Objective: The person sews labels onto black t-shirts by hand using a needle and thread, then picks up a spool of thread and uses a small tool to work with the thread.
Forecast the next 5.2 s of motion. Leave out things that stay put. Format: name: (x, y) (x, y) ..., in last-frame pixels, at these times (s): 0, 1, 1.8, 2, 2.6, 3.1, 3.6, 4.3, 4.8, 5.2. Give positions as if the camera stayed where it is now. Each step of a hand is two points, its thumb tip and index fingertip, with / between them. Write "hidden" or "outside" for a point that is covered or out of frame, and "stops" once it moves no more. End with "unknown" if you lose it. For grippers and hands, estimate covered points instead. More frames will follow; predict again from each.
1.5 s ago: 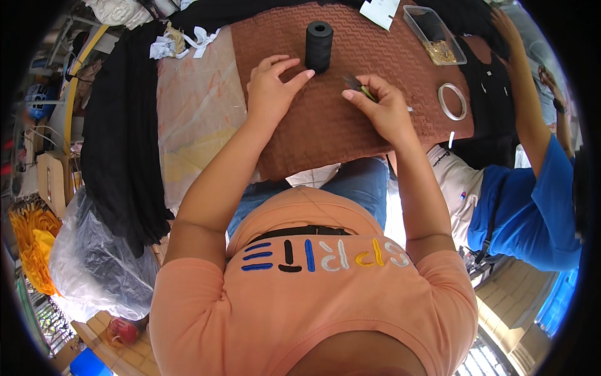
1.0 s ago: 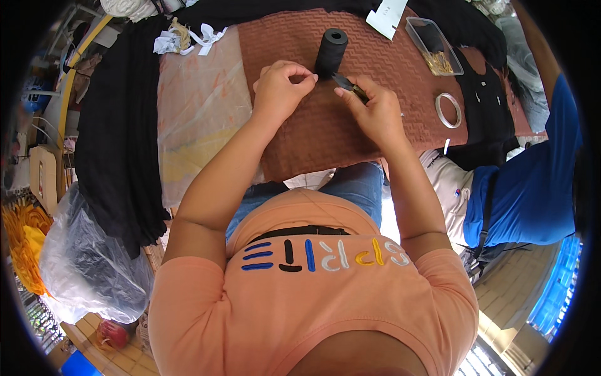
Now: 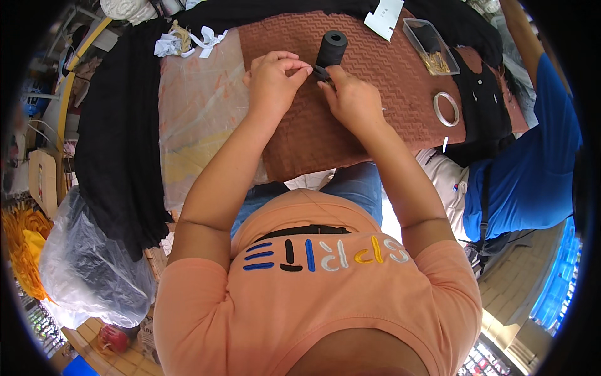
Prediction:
black thread spool: (331, 51) (327, 53) hidden hidden (416, 10) (416, 10) hidden hidden hidden hidden
yellow-green thread snips: (324, 75) (337, 49) (436, 7) outside (403, 54) stops
sewing needle: hidden hidden hidden hidden hidden hidden (333, 83) (314, 82) (317, 87) (315, 92)
length of black thread: (317, 204) hidden (296, 104) (296, 105) hidden hidden (310, 188) (311, 201) stops
left hand: (307, 72)/(301, 66) (295, 101)/(292, 98) (296, 102)/(295, 98) (295, 102)/(294, 98) (296, 100)/(294, 97) (299, 100)/(297, 97) (317, 88)/(317, 83) (314, 95)/(313, 90) (317, 105)/(316, 93) (310, 101)/(313, 91)
right hand: (324, 86)/(334, 79) (327, 58)/(339, 37) (425, 3)/(431, 15) (416, 2)/(417, 7) (426, 37)/(429, 36) (436, 35)/(437, 37) (345, 83)/(344, 77) (319, 110)/(307, 109) (344, 86)/(331, 89) (333, 93)/(323, 93)

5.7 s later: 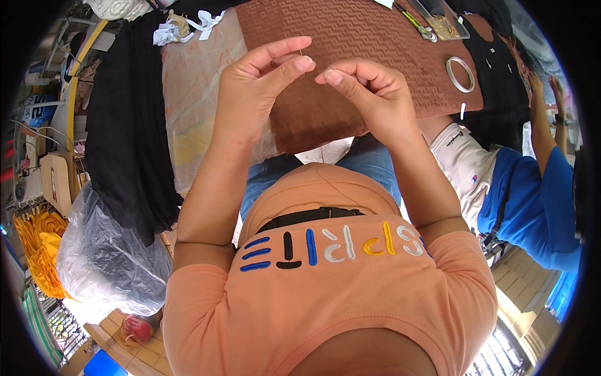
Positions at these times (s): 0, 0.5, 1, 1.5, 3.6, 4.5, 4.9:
sewing needle: (301, 53) (312, 61) (323, 64) (335, 68) hidden (337, 71) (334, 69)
left hand: (305, 64)/(305, 47) (307, 67)/(308, 59) (317, 68)/(315, 59) (331, 75)/(327, 70) unknown
right hand: (329, 79)/(320, 80) (320, 92)/(321, 81) (329, 76)/(333, 68) (342, 77)/(349, 72) (344, 83)/(353, 80) (345, 82)/(351, 79) (344, 81)/(347, 74)

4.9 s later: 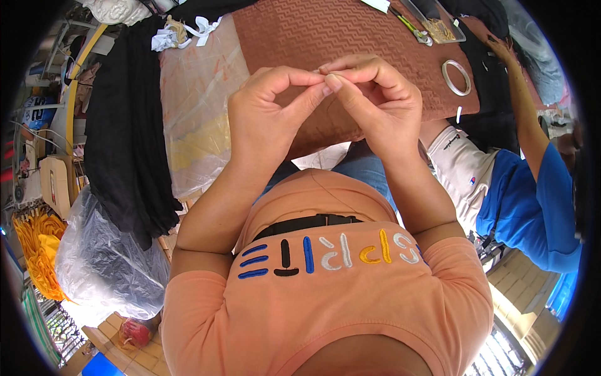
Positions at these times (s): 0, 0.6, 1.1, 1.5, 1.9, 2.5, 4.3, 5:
sewing needle: (326, 76) (339, 106) (338, 108) (335, 106) (323, 89) hidden hidden hidden
length of black thread: (318, 181) (320, 185) (319, 186) (319, 186) (318, 186) (316, 162) (355, 31) (352, 31)
left hand: (321, 89)/(316, 81) (324, 89)/(330, 63) (323, 92)/(329, 77) (313, 86)/(322, 78) (310, 79)/(313, 74) (310, 66)/(317, 61) (213, 61)/(224, 57) (197, 66)/(205, 63)
right hand: (335, 88)/(338, 81) (347, 86)/(339, 85) (345, 91)/(335, 90) (341, 91)/(332, 90) (336, 93)/(327, 88) (348, 59)/(320, 45) unknown

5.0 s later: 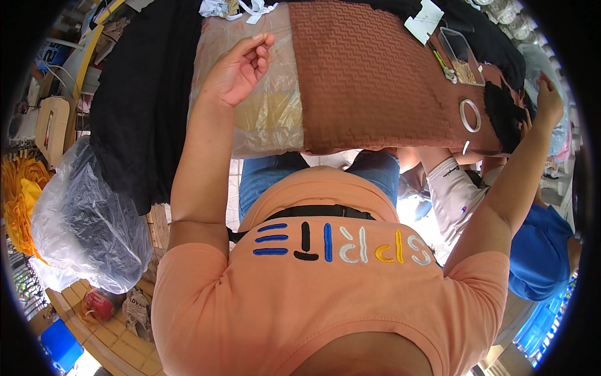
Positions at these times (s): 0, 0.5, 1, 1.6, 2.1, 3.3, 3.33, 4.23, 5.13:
length of black thread: (399, 54) (400, 57) (383, 55) (357, 89) (348, 75) (367, 79) (366, 79) (356, 85) (344, 81)
left hand: (258, 38)/(264, 38) (251, 42)/(258, 41) (258, 42)/(266, 41) (345, 84)/(350, 79) (331, 67)/(338, 60) (358, 100)/(353, 89) (359, 106)/(354, 94) (345, 92)/(346, 90) (327, 65)/(335, 68)
right hand: (544, 80)/(543, 73) (541, 83)/(540, 75) (503, 79)/(497, 70) (368, 64)/(340, 68) (363, 83)/(351, 89) (385, 60)/(369, 62) (386, 59)/(371, 61) (371, 76)/(359, 75) (359, 86)/(349, 89)

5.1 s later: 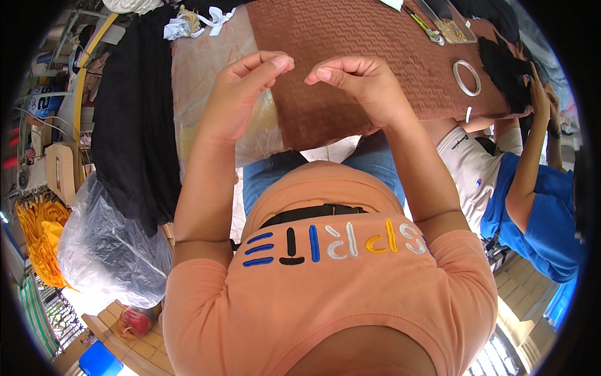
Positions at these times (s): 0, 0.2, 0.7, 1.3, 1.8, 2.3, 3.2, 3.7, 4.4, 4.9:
length of black thread: (300, 73) (293, 71) (287, 65) (293, 67) (315, 67) (320, 72) (330, 90) (328, 100) (338, 71) (364, 51)
left hand: (275, 62)/(289, 63) (245, 50)/(265, 47) (250, 46)/(247, 29) (252, 44)/(252, 31) (303, 61)/(305, 55) (312, 68)/(317, 62) (311, 72)/(318, 66) (322, 90)/(329, 85) (322, 74)/(331, 73) (290, 62)/(301, 62)
right hand: (319, 74)/(312, 80) (318, 74)/(311, 79) (319, 80)/(313, 84) (323, 83)/(319, 87) (328, 70)/(317, 77) (323, 74)/(311, 93) (344, 67)/(339, 58) (337, 79)/(329, 75) (341, 61)/(336, 57) (425, 38)/(421, 33)

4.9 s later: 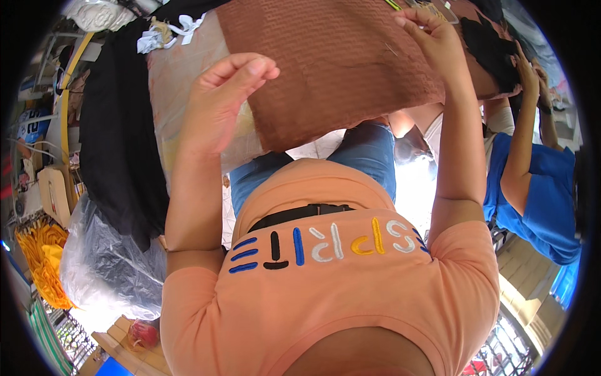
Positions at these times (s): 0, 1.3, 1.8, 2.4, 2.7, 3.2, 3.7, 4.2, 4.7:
length of black thread: (333, 43) (238, 45) (224, 56) (194, 60) (203, 55) (217, 36) (262, 31) (292, 39) (295, 99)
left hand: (253, 66)/(266, 63) (66, 90)/(68, 80) (58, 112)/(59, 109) unknown
right hand: (400, 23)/(397, 18) (398, 50)/(400, 50) (400, 53)/(401, 48) (349, 64)/(344, 53) (379, 43)/(374, 44) (412, 21)/(407, 17) (450, 12)/(446, 10) (478, 30)/(474, 26) (326, 62)/(322, 52)

